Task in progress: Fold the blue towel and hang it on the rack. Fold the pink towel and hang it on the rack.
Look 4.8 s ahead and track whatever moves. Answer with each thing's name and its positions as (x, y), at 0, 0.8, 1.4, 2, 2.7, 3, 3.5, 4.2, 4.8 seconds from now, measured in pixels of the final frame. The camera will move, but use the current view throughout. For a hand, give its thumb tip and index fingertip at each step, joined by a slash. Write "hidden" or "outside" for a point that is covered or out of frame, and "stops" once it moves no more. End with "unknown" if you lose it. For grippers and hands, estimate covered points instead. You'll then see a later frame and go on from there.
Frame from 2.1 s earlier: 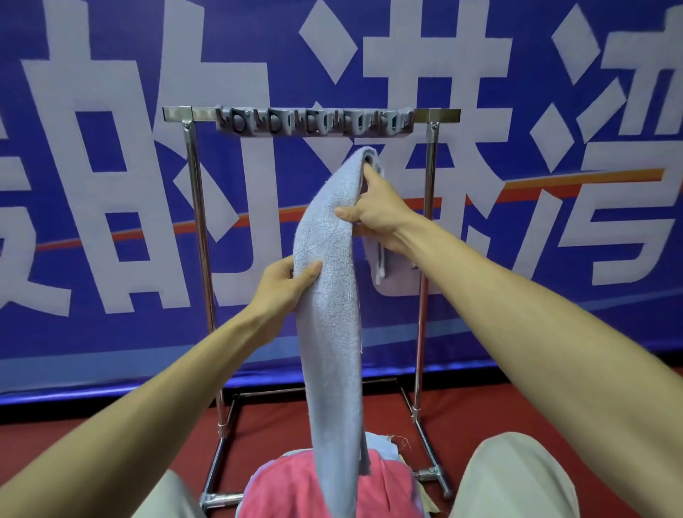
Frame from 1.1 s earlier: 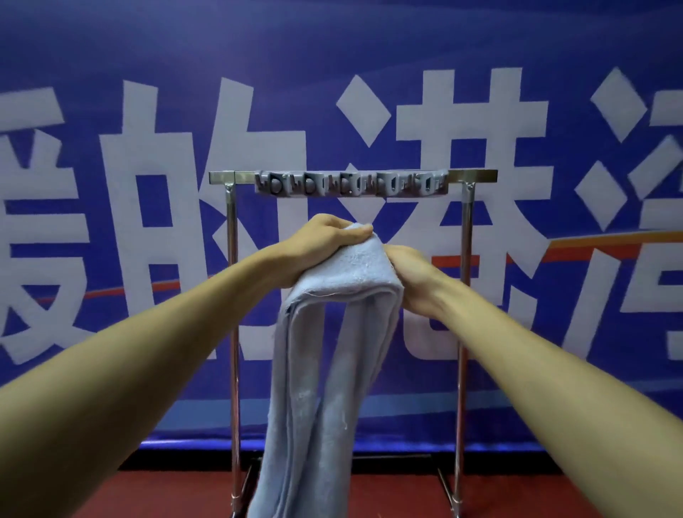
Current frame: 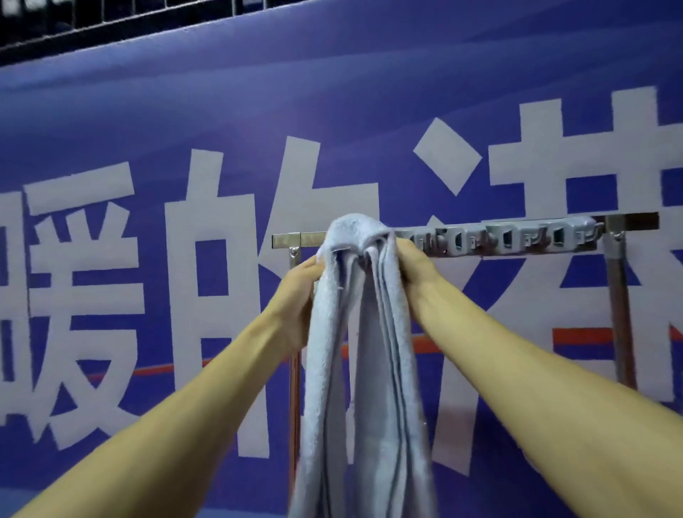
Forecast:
light blue towel: (368, 358) (326, 339) (360, 452) stops
left hand: (343, 266)/(350, 273) (319, 275)/(327, 283) (317, 347)/(311, 320) outside outside outside outside outside outside
right hand: (358, 240)/(365, 238) (344, 263)/(342, 277) (376, 335)/(374, 325) outside outside outside outside outside outside

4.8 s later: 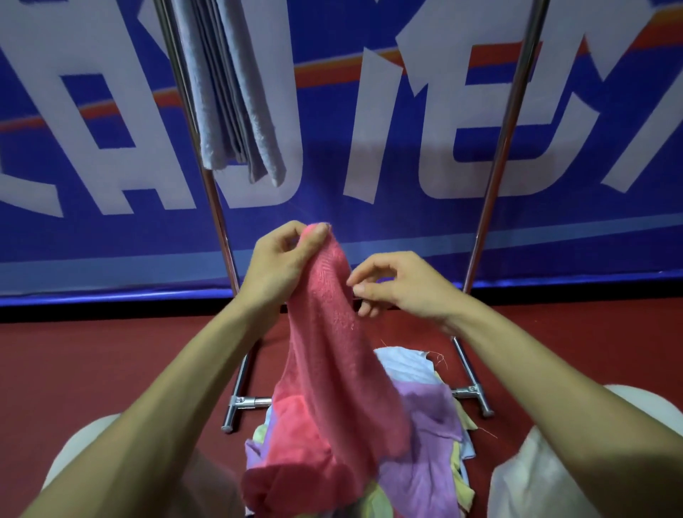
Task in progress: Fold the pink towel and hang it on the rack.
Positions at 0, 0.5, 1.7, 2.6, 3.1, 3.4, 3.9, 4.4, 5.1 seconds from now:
pink towel: (331, 379) (323, 383) (352, 386) (315, 367) (330, 373) (356, 381) (361, 404) (350, 416) (367, 422)
left hand: (327, 226)/(325, 246) (317, 237)/(330, 237) (350, 242)/(357, 257) (248, 208)/(268, 219) (241, 220)/(257, 225) (320, 245)/(333, 246) (338, 264)/(341, 267) (351, 285)/(354, 287) (360, 290)/(372, 286)
right hand: (354, 290)/(349, 286) (335, 289)/(338, 290) (376, 256)/(375, 271) (357, 296)/(386, 308) (394, 310)/(396, 305) (398, 272)/(395, 269) (395, 287)/(385, 288) (347, 288)/(351, 291) (356, 296)/(371, 288)

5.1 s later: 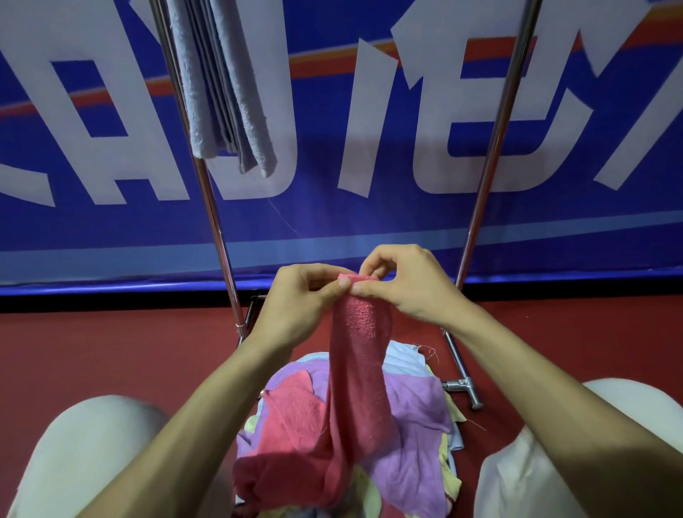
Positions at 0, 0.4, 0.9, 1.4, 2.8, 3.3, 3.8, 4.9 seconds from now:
pink towel: (350, 406) (333, 399) (322, 371) (311, 371) (326, 286) (323, 163) (380, 95) (390, 122)
left hand: (348, 279)/(360, 275) (332, 267)/(352, 270) (271, 222)/(290, 233) (274, 239)/(280, 239) (257, 68)/(265, 56) outside outside outside
right hand: (344, 285)/(359, 278) (346, 306)/(367, 308) (347, 298)/(359, 288) (376, 287)/(388, 294) (430, 43)/(419, 56) outside outside outside

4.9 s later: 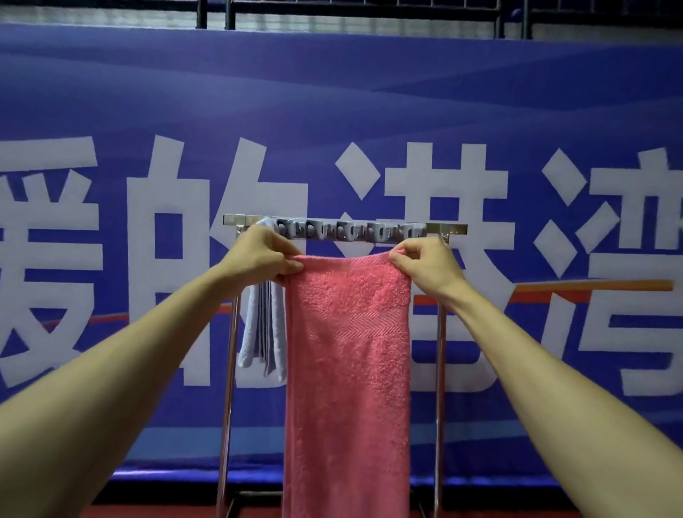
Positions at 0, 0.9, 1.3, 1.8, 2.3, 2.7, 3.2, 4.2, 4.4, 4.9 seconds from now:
pink towel: (348, 390) (332, 498) outside outside outside outside outside outside outside (356, 404)
left hand: (296, 267)/(305, 261) (301, 379)/(304, 377) (304, 454)/(308, 458) (306, 479)/(318, 473) (327, 471)/(330, 466) (326, 485)/(322, 461) (308, 489)/(322, 448) (335, 441)/(335, 443) (339, 381)/(342, 381) (350, 274)/(344, 288)
right hand: (389, 254)/(384, 260) (369, 374)/(370, 374) (361, 436)/(360, 441) (342, 467)/(339, 475) (337, 459)/(342, 478) (328, 455)/(334, 477) (334, 464)/(331, 461) (354, 439)/(349, 445) (358, 373)/(350, 378) (366, 268)/(362, 266)

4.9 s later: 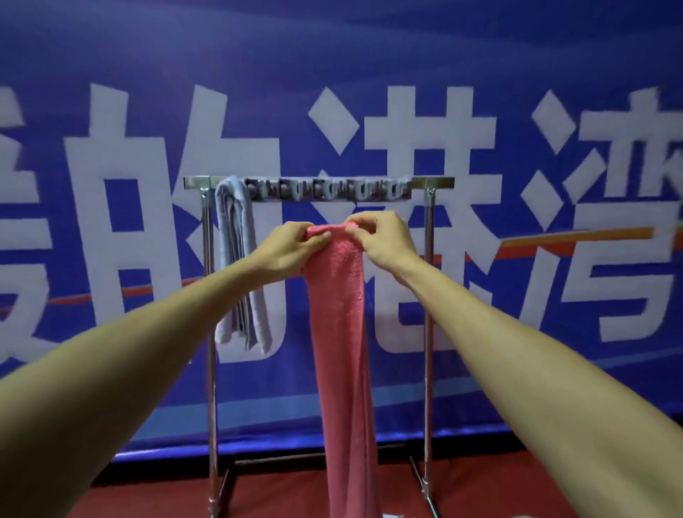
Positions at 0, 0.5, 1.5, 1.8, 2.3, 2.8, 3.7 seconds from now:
pink towel: (344, 374) (351, 323) (349, 341) (360, 353) (375, 375) (348, 371) (323, 370)
left hand: (330, 232)/(324, 250) (332, 151)/(330, 173) (318, 155)/(323, 163) (309, 175)/(311, 174) (263, 233)/(272, 223) (316, 266)/(348, 313) (311, 272)/(323, 280)
right hand: (348, 225)/(343, 224) (365, 147)/(357, 146) (377, 198)/(351, 245) (359, 260)/(353, 277) (358, 265)/(344, 273) (353, 214)/(348, 212) (343, 250)/(347, 227)

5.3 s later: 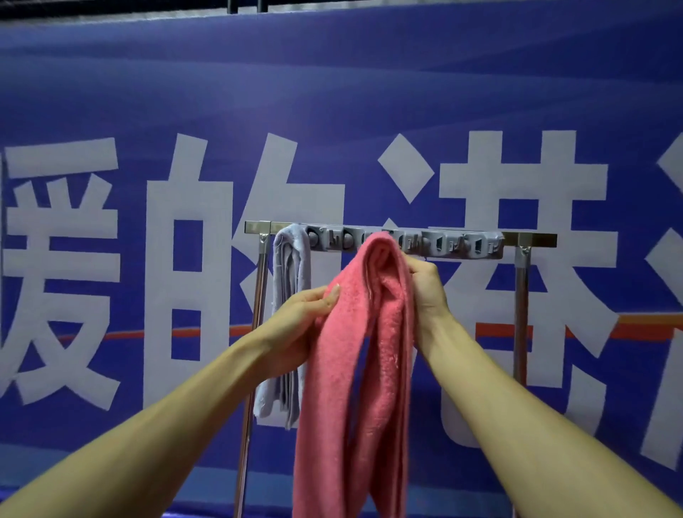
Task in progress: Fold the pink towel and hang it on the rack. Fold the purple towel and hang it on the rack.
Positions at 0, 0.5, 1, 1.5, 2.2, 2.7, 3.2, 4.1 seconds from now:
pink towel: (354, 379) (336, 311) (325, 310) (326, 329) (324, 305) (324, 305) hidden hidden
left hand: (351, 297)/(366, 309) (324, 214)/(331, 220) (326, 226)/(330, 236) (321, 260)/(326, 260) (337, 331)/(346, 329) outside outside outside

